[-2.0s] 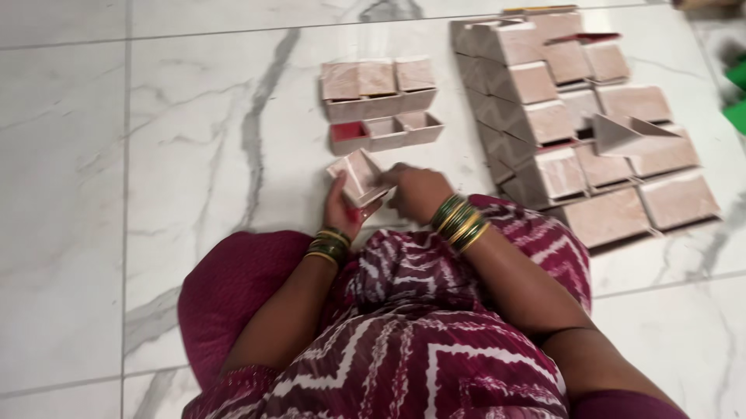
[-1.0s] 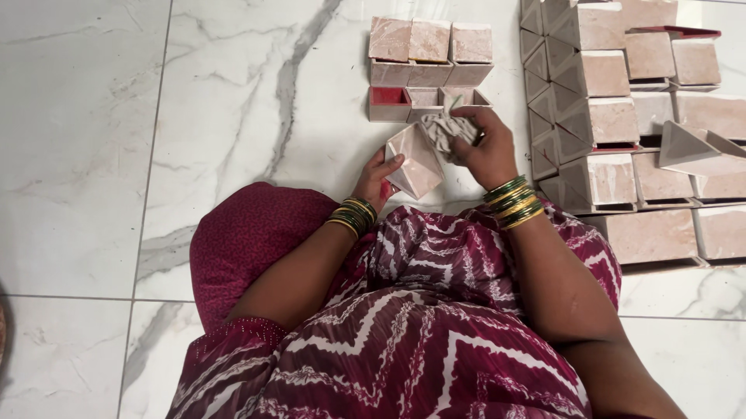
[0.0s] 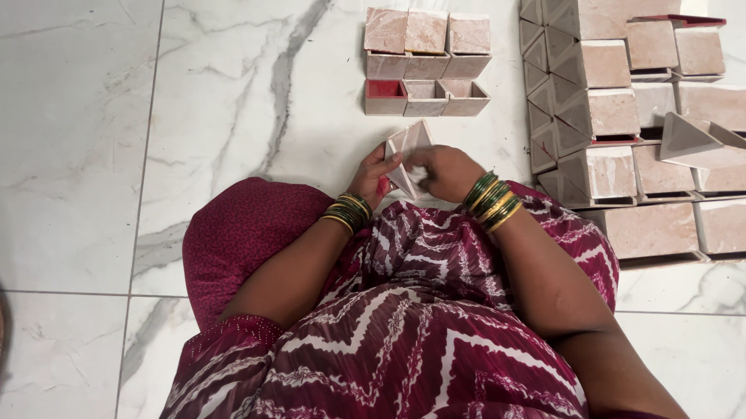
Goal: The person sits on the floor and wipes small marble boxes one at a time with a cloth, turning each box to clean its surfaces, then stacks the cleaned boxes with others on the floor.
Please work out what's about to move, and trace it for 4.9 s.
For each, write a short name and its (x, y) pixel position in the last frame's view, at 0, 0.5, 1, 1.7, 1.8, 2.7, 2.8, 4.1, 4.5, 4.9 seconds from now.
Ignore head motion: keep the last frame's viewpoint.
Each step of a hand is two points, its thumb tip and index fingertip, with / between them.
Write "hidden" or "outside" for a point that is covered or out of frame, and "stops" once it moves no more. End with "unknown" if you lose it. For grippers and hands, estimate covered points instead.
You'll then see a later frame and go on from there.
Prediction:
small triangular pink marble box: (408, 154) (406, 157) (403, 154) (404, 153) (401, 154) (397, 156) (399, 157) (407, 191) (416, 179) (404, 180)
crumpled off-white cloth: (417, 173) (412, 163) (412, 174) (410, 185) (409, 184) (404, 180) (407, 181) (416, 171) (440, 152) (418, 155)
left hand: (396, 154)/(404, 142) (398, 158)/(406, 145) (392, 153)/(399, 141) (397, 158)/(402, 139) (396, 158)/(399, 138) (386, 148)/(395, 144) (390, 149)/(401, 148) (415, 183)/(412, 170) (413, 176)/(403, 164) (412, 174)/(411, 168)
right hand: (423, 186)/(412, 168) (415, 174)/(410, 152) (418, 188)/(407, 165) (414, 190)/(404, 163) (411, 194)/(400, 161) (409, 201)/(401, 162) (411, 201)/(406, 166) (417, 180)/(408, 157) (440, 161)/(438, 145) (419, 177)/(413, 144)

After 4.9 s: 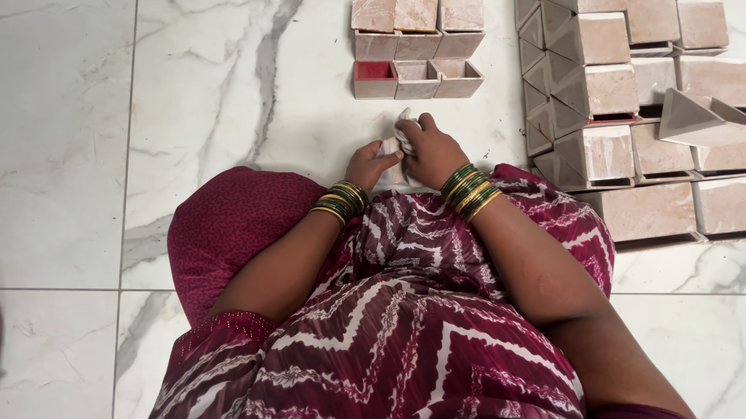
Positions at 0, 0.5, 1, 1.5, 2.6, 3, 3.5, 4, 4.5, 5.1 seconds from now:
crumpled off-white cloth: (404, 135) (408, 148) (393, 148) (409, 143) (409, 152) (409, 147) (406, 150) (407, 156) (408, 156) (428, 146)
left hand: (400, 156)/(399, 150) (399, 161)/(403, 153) (371, 131)/(390, 138) (367, 131)/(381, 134) (385, 143)/(389, 148) (378, 133)/(377, 150) (382, 136)/(377, 154) (389, 144)/(385, 158) (388, 145)/(385, 158) (360, 136)/(362, 141)
right hand: (407, 159)/(399, 124) (407, 158)/(401, 133) (397, 172)/(387, 143) (414, 157)/(407, 137) (407, 164)/(405, 143) (408, 158)/(405, 139) (403, 162)/(401, 142) (407, 163)/(395, 141) (409, 166)/(400, 142) (428, 143)/(425, 121)

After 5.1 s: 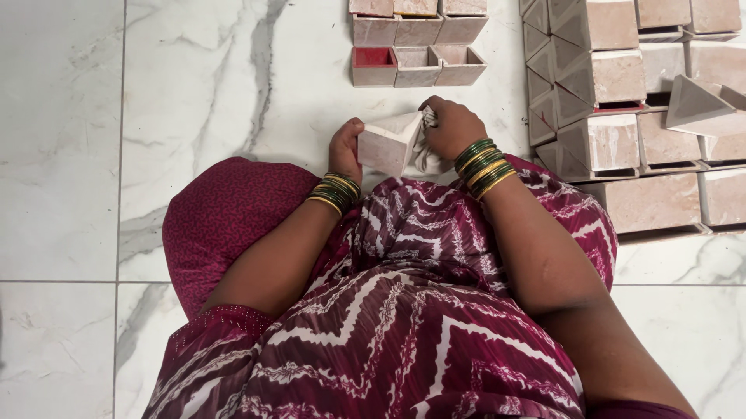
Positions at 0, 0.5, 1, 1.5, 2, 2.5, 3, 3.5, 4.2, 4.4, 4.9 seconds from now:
small triangular pink marble box: (389, 143) (397, 174) (400, 173) (397, 162) (392, 144) (386, 174) (371, 136) (389, 124) (377, 117) (370, 115) (377, 124)
crumpled off-white cloth: (427, 135) (413, 136) (406, 139) (410, 137) (420, 133) (399, 147) (418, 141) (403, 122) (412, 112) (409, 125) (423, 141)
left hand: (358, 125)/(359, 130) (408, 156)/(409, 136) (405, 155)/(408, 153) (395, 144)/(397, 144) (373, 123)/(382, 130) (390, 135)/(386, 138) (399, 162)/(384, 134) (390, 133)/(392, 125) (340, 114)/(368, 119) (335, 112)/(357, 111) (336, 106)/(358, 109)
right hand: (427, 132)/(424, 110) (408, 147)/(405, 130) (407, 149)/(395, 129) (412, 140)/(396, 125) (422, 130)/(415, 110) (397, 157)/(394, 131) (428, 154)/(423, 128) (407, 136)/(396, 106) (425, 120)/(420, 97) (423, 144)/(421, 129) (418, 125)/(422, 125)

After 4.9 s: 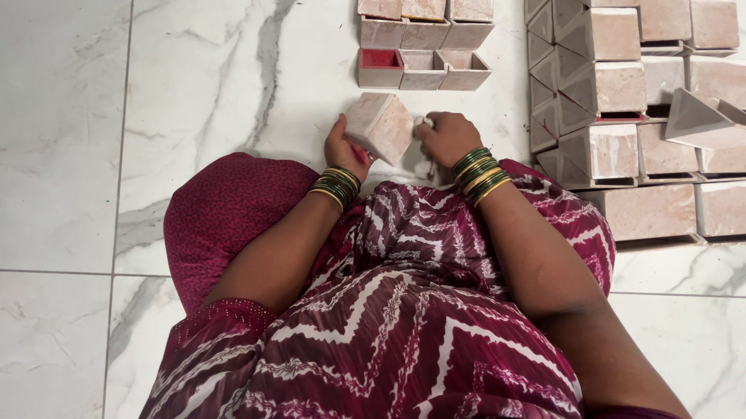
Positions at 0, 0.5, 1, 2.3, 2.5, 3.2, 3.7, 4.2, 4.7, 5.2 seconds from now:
small triangular pink marble box: (380, 127) (383, 139) (345, 103) (317, 51) (318, 48) (343, 60) stops
crumpled off-white cloth: (425, 145) (425, 165) (420, 141) (404, 157) (401, 158) (402, 136) (385, 122) (420, 107) (652, 106) (589, 74)
small triangular pink marble box: (704, 121) (704, 121) (704, 121) (704, 121) (704, 121) (704, 121) (704, 121) (704, 121) (730, 119) (633, 37)
left hand: (339, 108)/(361, 112) (356, 115)/(367, 118) (334, 90)/(333, 94) (330, 68)/(320, 52) (334, 67)/(325, 51) (356, 75)/(352, 68) (377, 92)/(402, 91) (366, 89)/(382, 88) (368, 98)/(377, 94) (376, 99)/(385, 94)
right hand: (421, 129)/(424, 130) (415, 143)/(413, 132) (418, 148)/(423, 141) (400, 159)/(411, 153) (398, 160)/(410, 154) (395, 138)/(404, 133) (387, 140)/(384, 104) (419, 120)/(430, 95) (634, 108)/(667, 104) (568, 75)/(605, 70)

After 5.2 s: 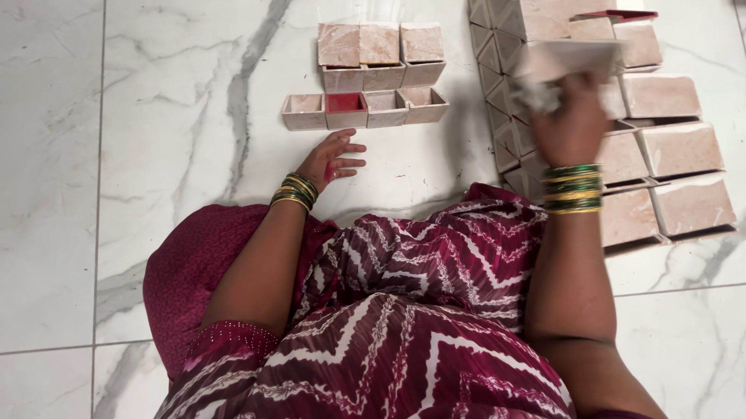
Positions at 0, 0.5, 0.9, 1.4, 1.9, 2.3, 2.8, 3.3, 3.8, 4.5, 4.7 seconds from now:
crumpled off-white cloth: (537, 97) (399, 187) (417, 130) (393, 154) (404, 136) (400, 161) (401, 152) (409, 151) (400, 142) (408, 177) (424, 160)
small triangular pink marble box: (568, 63) (373, 157) (390, 150) (389, 134) (394, 138) (395, 142) (402, 139) (390, 135) (396, 142) (392, 142) (384, 134)
left hand: (346, 137)/(355, 130) (359, 144)/(376, 141) (379, 149)/(377, 136) (384, 144)/(374, 124) (396, 151)/(383, 128) (394, 154)/(384, 130) (391, 151)/(384, 128) (379, 141)/(367, 121) (386, 147)/(377, 127) (383, 142)/(375, 123) (367, 133)/(362, 123)
right hand: (518, 100)/(551, 92) (407, 201)/(390, 178) (423, 143)/(424, 118) (406, 163)/(397, 153) (406, 159)/(402, 141) (408, 180)/(402, 176) (400, 169)/(398, 142) (423, 162)/(413, 140) (409, 163)/(403, 144) (413, 181)/(404, 173) (437, 151)/(431, 146)

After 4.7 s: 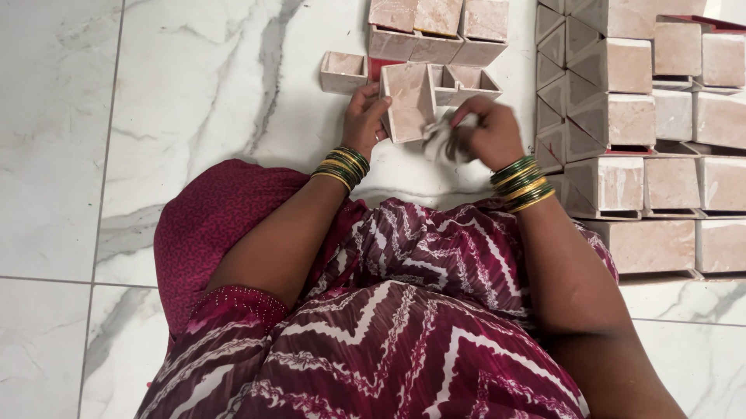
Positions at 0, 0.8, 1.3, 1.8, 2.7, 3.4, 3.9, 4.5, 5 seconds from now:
crumpled off-white cloth: (445, 140) (434, 172) (450, 140) (445, 109) (429, 141) (438, 140) (436, 134) (444, 168) (443, 164)
small triangular pink marble box: (407, 102) (405, 114) (417, 121) (409, 123) (404, 121) (398, 121) (400, 126) (418, 149) (409, 154)
left hand: (387, 99)/(383, 87) (380, 102)/(383, 102) (403, 104)/(422, 111) (387, 98)/(426, 113) (382, 104)/(410, 110) (373, 98)/(394, 94) (382, 93)/(393, 107) (421, 167)/(417, 145) (408, 117)/(411, 122)
right hand: (462, 131)/(456, 125) (443, 160)/(435, 152) (455, 131)/(452, 120) (451, 127)/(448, 104) (437, 154)/(431, 143) (442, 137)/(441, 125) (444, 142)/(446, 128) (451, 163)/(455, 150) (439, 150)/(447, 143)

